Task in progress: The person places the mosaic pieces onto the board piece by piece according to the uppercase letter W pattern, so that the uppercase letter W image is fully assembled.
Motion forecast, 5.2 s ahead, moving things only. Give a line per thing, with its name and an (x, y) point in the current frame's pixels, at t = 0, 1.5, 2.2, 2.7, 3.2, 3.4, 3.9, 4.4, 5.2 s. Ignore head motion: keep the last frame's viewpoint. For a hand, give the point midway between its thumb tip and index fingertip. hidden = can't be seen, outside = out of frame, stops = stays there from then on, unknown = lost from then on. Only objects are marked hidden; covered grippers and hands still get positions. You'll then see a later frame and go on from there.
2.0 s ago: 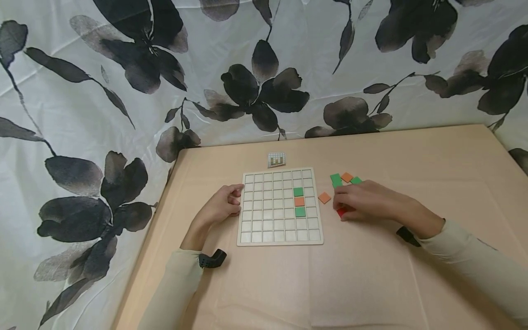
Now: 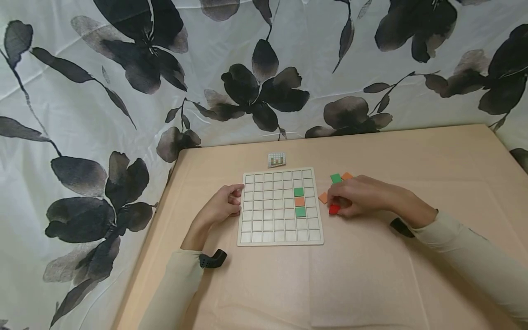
red quarter-circle tile: (334, 210) (308, 216) (302, 224) stops
right hand: (337, 212) (309, 216) (301, 223) (300, 222) (302, 219) (306, 217) (317, 212) (335, 209) (339, 190)

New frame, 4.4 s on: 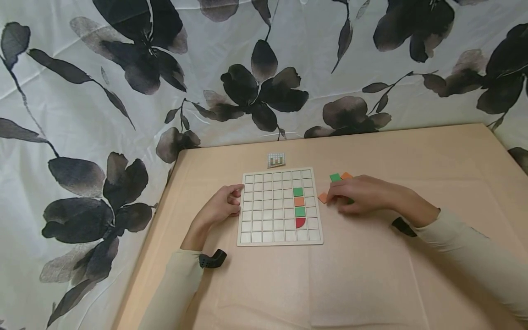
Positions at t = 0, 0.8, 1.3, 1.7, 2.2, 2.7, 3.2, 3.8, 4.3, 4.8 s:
green square tile: hidden (338, 186) (338, 186) (339, 186) (339, 187) (338, 187) (338, 186) (337, 185) (334, 185) (327, 188)
right hand: (335, 208) (339, 189) (337, 189) (339, 190) (339, 191) (339, 191) (339, 188) (337, 187) (333, 188) (327, 190)

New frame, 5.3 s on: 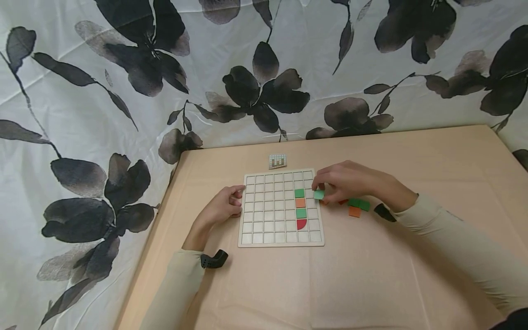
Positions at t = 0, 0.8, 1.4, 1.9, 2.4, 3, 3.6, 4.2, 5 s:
green square tile: (319, 195) (308, 203) (301, 210) (295, 216) (292, 221) stops
right hand: (318, 199) (306, 207) (300, 210) (294, 218) (293, 223) (293, 224) (298, 221) (317, 205) (330, 197)

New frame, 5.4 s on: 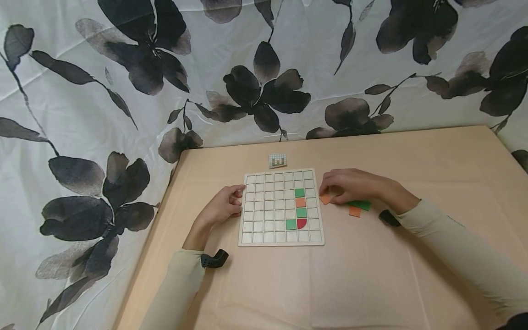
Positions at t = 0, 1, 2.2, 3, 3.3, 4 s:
orange square tile: (326, 198) (328, 197) (327, 195) (318, 198) (313, 200) (301, 209)
right hand: (326, 201) (328, 201) (329, 197) (318, 200) (312, 203) (300, 210)

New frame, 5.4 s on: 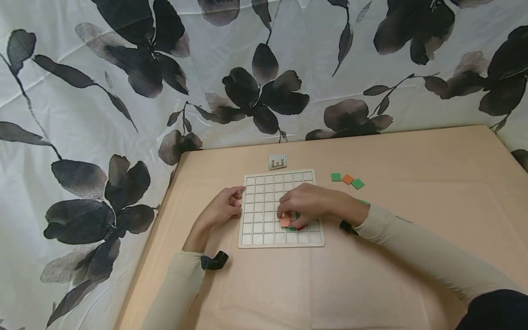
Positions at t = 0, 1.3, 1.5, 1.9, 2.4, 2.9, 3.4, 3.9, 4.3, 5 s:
right hand: (283, 224) (285, 220) (291, 215) (301, 208) (310, 198) (321, 186) (330, 178) stops

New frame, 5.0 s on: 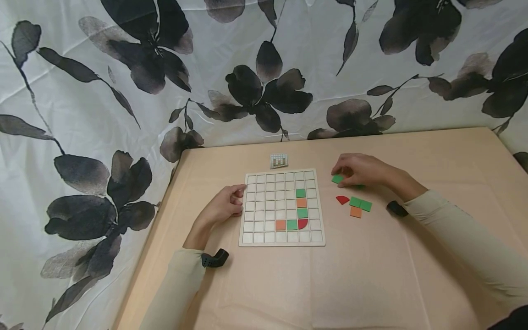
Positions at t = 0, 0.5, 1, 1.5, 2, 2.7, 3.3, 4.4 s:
green square tile: (337, 179) (338, 177) (336, 175) (335, 174) (335, 175) (330, 177) (321, 181) (302, 195)
right hand: (335, 182) (337, 180) (337, 177) (336, 176) (336, 178) (331, 179) (321, 182) (301, 197)

